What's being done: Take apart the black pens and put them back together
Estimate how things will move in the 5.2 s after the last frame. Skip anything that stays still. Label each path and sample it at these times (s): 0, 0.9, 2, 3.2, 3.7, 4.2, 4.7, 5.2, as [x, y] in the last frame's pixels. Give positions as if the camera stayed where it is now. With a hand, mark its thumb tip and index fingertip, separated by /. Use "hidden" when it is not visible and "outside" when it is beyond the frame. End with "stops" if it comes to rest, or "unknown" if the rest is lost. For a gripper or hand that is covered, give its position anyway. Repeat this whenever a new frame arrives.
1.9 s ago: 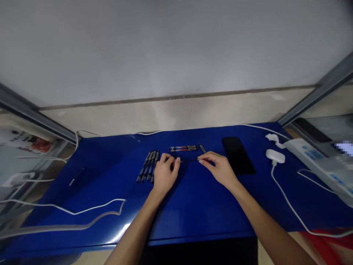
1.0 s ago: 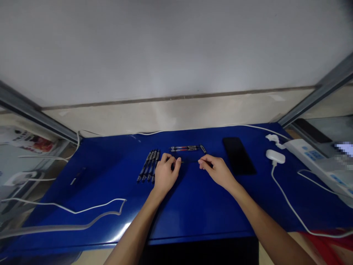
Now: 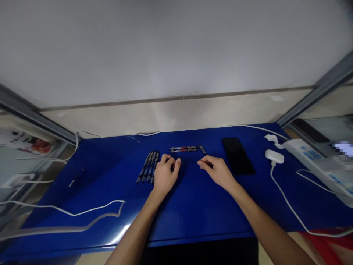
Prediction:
black pen: [174, 163] [183, 165] [184, 165] [189, 167] [190, 167] [194, 167] [183, 164] [196, 163]
black pen grip section: [202, 149] [209, 151] [192, 166] [195, 168] [198, 169] [199, 168] [195, 169] [207, 174]
left hand: [178, 160]/[177, 167] [183, 164]/[181, 167] [190, 169]/[188, 166] [188, 168]/[190, 167] [188, 168]/[190, 166] [191, 171]/[195, 167] [181, 164]/[182, 163] [192, 172]/[192, 160]
right hand: [199, 162]/[200, 168] [212, 155]/[208, 157] [196, 165]/[194, 165] [194, 169]/[196, 173] [194, 170]/[194, 171] [198, 163]/[202, 173] [198, 166]/[197, 173] [201, 169]/[195, 171]

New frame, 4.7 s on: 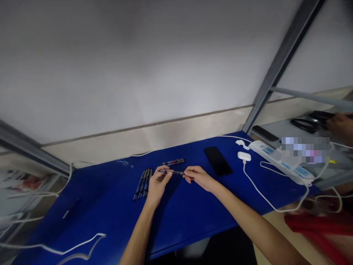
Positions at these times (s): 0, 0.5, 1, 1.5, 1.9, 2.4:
black pen: [173, 172] [183, 169] [205, 167] [205, 165] [208, 163] [205, 165]
black pen grip section: [183, 174] [192, 176] [202, 179] [200, 175] [200, 171] [197, 173]
left hand: [171, 172]/[172, 173] [181, 177]/[181, 168] [171, 174]/[175, 166] [180, 179]/[183, 173] [181, 183]/[185, 178] [171, 187]/[167, 185]
right hand: [185, 172]/[186, 178] [186, 172]/[183, 176] [207, 154]/[202, 156] [212, 151]/[207, 158] [217, 151]/[216, 163] [214, 151]/[214, 163]

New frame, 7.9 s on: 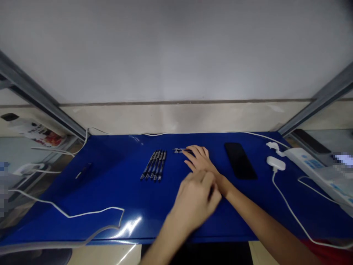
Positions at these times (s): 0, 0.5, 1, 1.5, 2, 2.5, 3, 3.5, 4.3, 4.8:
black pen with red ink: [184, 152] [189, 153] [192, 153] [193, 155] [192, 155] [193, 154] [192, 155] [192, 154] [185, 154] [181, 152]
black pen grip section: hidden hidden hidden hidden hidden [199, 155] [198, 156] [200, 156] [204, 152] [209, 150]
left hand: [213, 185]/[213, 187] [188, 155]/[190, 151] [193, 158]/[192, 154] [193, 159]/[194, 156] [191, 156]/[191, 156] [191, 156]/[192, 155] [192, 156]/[192, 156] [192, 156]/[191, 155] [186, 154]/[185, 157] [181, 152]/[181, 157]
right hand: [187, 161]/[182, 153] [194, 158]/[190, 154] [196, 155]/[195, 155] [197, 158]/[195, 161] [197, 156]/[192, 155] [197, 157]/[196, 153] [199, 154]/[196, 145] [197, 157]/[195, 147] [203, 150]/[200, 145] [211, 149]/[208, 149]

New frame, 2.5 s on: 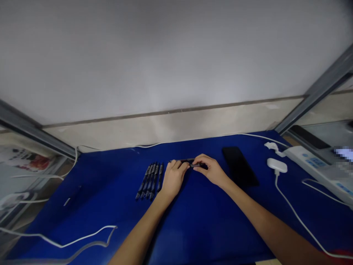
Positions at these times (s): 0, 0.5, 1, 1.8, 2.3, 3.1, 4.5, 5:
black pen with red ink: [189, 166] [188, 166] [188, 165] [181, 165] [177, 164] [177, 164] [179, 164] [182, 166]
black pen grip section: [196, 166] [195, 166] [197, 166] [200, 162] [206, 158] [208, 162] hidden hidden
left hand: [188, 167]/[189, 166] [188, 167]/[189, 166] [188, 167]/[188, 166] [182, 165]/[182, 168] [177, 163]/[178, 169] [177, 163]/[178, 168] [180, 163]/[181, 166] [185, 166]/[184, 167]
right hand: [194, 169]/[193, 163] [195, 164]/[192, 154] [193, 168]/[191, 157] [200, 160]/[196, 154] [209, 157]/[205, 157] [210, 161]/[206, 161] [203, 155]/[198, 165] [196, 163]/[197, 171]

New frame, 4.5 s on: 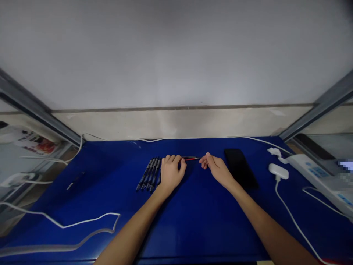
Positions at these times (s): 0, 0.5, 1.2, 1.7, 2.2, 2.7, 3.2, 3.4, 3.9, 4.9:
black pen with red ink: [181, 160] [184, 163] [180, 160] [180, 159] [180, 160] [181, 161] [181, 160] [181, 160] [181, 160] [188, 165]
red pen refill: [191, 159] [193, 163] [193, 160] [193, 160] [193, 160] [193, 160] [194, 160] [194, 159] [194, 160] [198, 165]
left hand: [183, 160]/[182, 163] [187, 163]/[186, 164] [182, 158]/[182, 162] [182, 158]/[182, 162] [182, 159]/[182, 162] [183, 159]/[182, 163] [183, 159]/[183, 163] [183, 160]/[183, 163] [184, 160]/[183, 163] [192, 166]/[192, 165]
right hand: [207, 154]/[201, 163] [198, 161]/[199, 169] [202, 160]/[201, 161] [202, 160]/[201, 163] [202, 160]/[201, 162] [201, 161]/[201, 161] [203, 159]/[202, 162] [202, 159]/[202, 162] [202, 160]/[202, 162] [207, 154]/[203, 161]

